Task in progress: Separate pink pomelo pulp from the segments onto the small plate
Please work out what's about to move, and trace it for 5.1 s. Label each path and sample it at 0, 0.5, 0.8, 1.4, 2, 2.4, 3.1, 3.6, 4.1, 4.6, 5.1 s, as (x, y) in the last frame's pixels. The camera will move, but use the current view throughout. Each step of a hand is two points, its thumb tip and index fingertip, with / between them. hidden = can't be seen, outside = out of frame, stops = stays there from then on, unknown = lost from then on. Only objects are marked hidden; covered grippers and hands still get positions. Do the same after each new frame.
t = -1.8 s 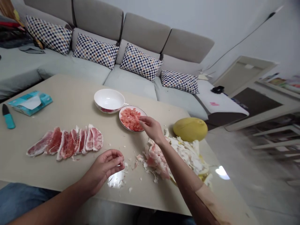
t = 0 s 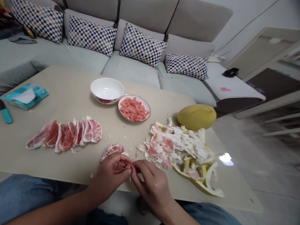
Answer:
small piece of pink pomelo pulp: (123, 166) (128, 169) (125, 170) (127, 169) (129, 163) (128, 164) (134, 104) (137, 99) hidden hidden hidden
left hand: (133, 168)/(133, 164) (136, 171)/(133, 169) (133, 174)/(132, 171) (131, 168)/(128, 166) (131, 165)/(134, 161) (126, 156)/(131, 156) (141, 97)/(140, 98) (142, 91)/(140, 93) (155, 98)/(161, 104) (182, 109)/(190, 118) (134, 148)/(133, 135)
right hand: (134, 168)/(130, 168) (133, 174)/(133, 174) (132, 174)/(131, 176) (138, 170)/(135, 174) (160, 149)/(157, 147) (169, 148)/(166, 141) (175, 153)/(167, 153) (177, 154)/(169, 154) (177, 158)/(170, 148) (182, 156)/(179, 156) (179, 154)/(175, 156)

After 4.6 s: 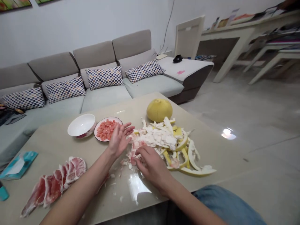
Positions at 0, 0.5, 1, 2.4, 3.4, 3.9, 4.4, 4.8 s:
pink pomelo segment with membrane: (100, 181) (100, 181) (98, 176) (110, 183) (112, 185) (111, 186) (112, 195) (112, 192)
left hand: (120, 122)/(132, 123) (104, 169)/(104, 157) (97, 173)/(97, 164) (109, 185)/(106, 173) (110, 187)/(110, 175) (108, 191)/(114, 172) (106, 184)/(115, 176) (106, 186)/(115, 177)
right hand: (138, 157)/(135, 158) (141, 155)/(142, 158) (129, 167)/(125, 160) (110, 183)/(113, 184) (112, 186)/(117, 188) (108, 189)/(115, 192) (123, 181)/(124, 183) (116, 178)/(116, 173)

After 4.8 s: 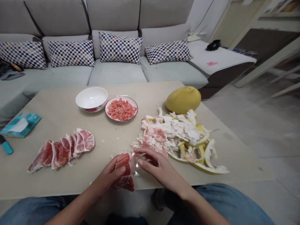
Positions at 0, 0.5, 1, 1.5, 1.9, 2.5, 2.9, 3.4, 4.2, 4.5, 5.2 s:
pink pomelo segment with membrane: (125, 170) (125, 168) (126, 168) (125, 171) (124, 172) (124, 173) (122, 170) (121, 168) (117, 174) (116, 176) (115, 175)
left hand: (127, 167)/(131, 158) (130, 169)/(132, 163) (131, 172)/(131, 161) (132, 176)/(134, 169) (131, 177)/(132, 172) (129, 175)/(131, 175) (126, 175)/(127, 169) (123, 173)/(126, 167) (124, 174)/(128, 171) (123, 179)/(128, 176) (124, 183)/(126, 181)
right hand: (138, 161)/(135, 154) (135, 164)/(136, 168) (129, 180)/(127, 161) (133, 172)/(128, 166) (128, 173)/(127, 164) (133, 161)/(132, 167) (135, 157)/(132, 161) (134, 157)/(132, 162) (126, 172)/(125, 169) (128, 174)/(126, 174) (129, 172)/(127, 176)

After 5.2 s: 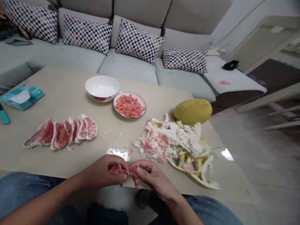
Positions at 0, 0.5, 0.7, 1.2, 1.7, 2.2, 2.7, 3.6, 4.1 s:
pink pomelo segment with membrane: (118, 169) (117, 167) (117, 168) (117, 176) (115, 182) (111, 176) (109, 171) (104, 159) (109, 165)
left hand: (127, 179)/(128, 177) (130, 174)/(128, 176) (130, 175)/(128, 178) (129, 177)/(128, 179) (129, 177)/(127, 178) (126, 165)/(123, 170) (122, 161)/(120, 166) (113, 143)/(113, 151) (121, 155)/(122, 159)
right hand: (135, 170)/(130, 173) (132, 173)/(131, 170) (131, 176)/(130, 172) (133, 173)/(130, 173) (134, 174)/(130, 175) (128, 163)/(125, 163) (124, 160)/(121, 161) (137, 109)/(132, 107) (122, 153)/(121, 155)

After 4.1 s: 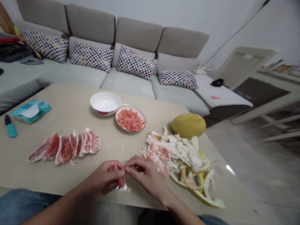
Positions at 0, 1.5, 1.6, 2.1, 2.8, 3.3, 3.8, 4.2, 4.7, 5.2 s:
pink pomelo segment with membrane: (114, 180) (111, 181) (111, 181) (109, 175) (108, 171) (108, 175) (110, 173) (108, 172) (106, 168) (113, 169)
left hand: (125, 169)/(126, 174) (122, 165)/(123, 170) (123, 167)/(123, 169) (116, 157)/(118, 161) (114, 153)/(115, 154) (116, 157)/(114, 159) (115, 155)/(115, 163) (113, 153)/(112, 162) (111, 149)/(111, 159) (123, 165)/(120, 162)
right hand: (126, 167)/(125, 170) (127, 166)/(121, 168) (126, 166)/(124, 168) (134, 124)/(130, 124) (120, 154)/(121, 143) (120, 166)/(117, 163) (119, 160)/(119, 162) (129, 134)/(128, 132) (119, 146)/(118, 149) (120, 158)/(121, 162)

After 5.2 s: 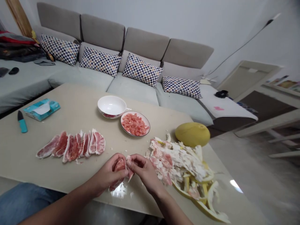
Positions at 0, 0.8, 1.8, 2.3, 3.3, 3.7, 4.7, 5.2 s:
pink pomelo segment with membrane: (120, 170) (125, 174) (129, 175) (131, 180) (123, 167) (119, 157) stops
left hand: (130, 167)/(126, 164) (129, 174)/(131, 163) (133, 183)/(130, 164) (136, 190)/(134, 176) (127, 170)/(128, 161) (118, 160)/(122, 150) (122, 157)/(122, 151) (122, 161)/(122, 153)
right hand: (128, 161)/(127, 164) (150, 162)/(148, 163) (170, 163)/(171, 167) (136, 188)/(133, 175) (142, 137)/(139, 139) (128, 145)/(126, 143) (126, 157)/(126, 158) (134, 157)/(131, 158)

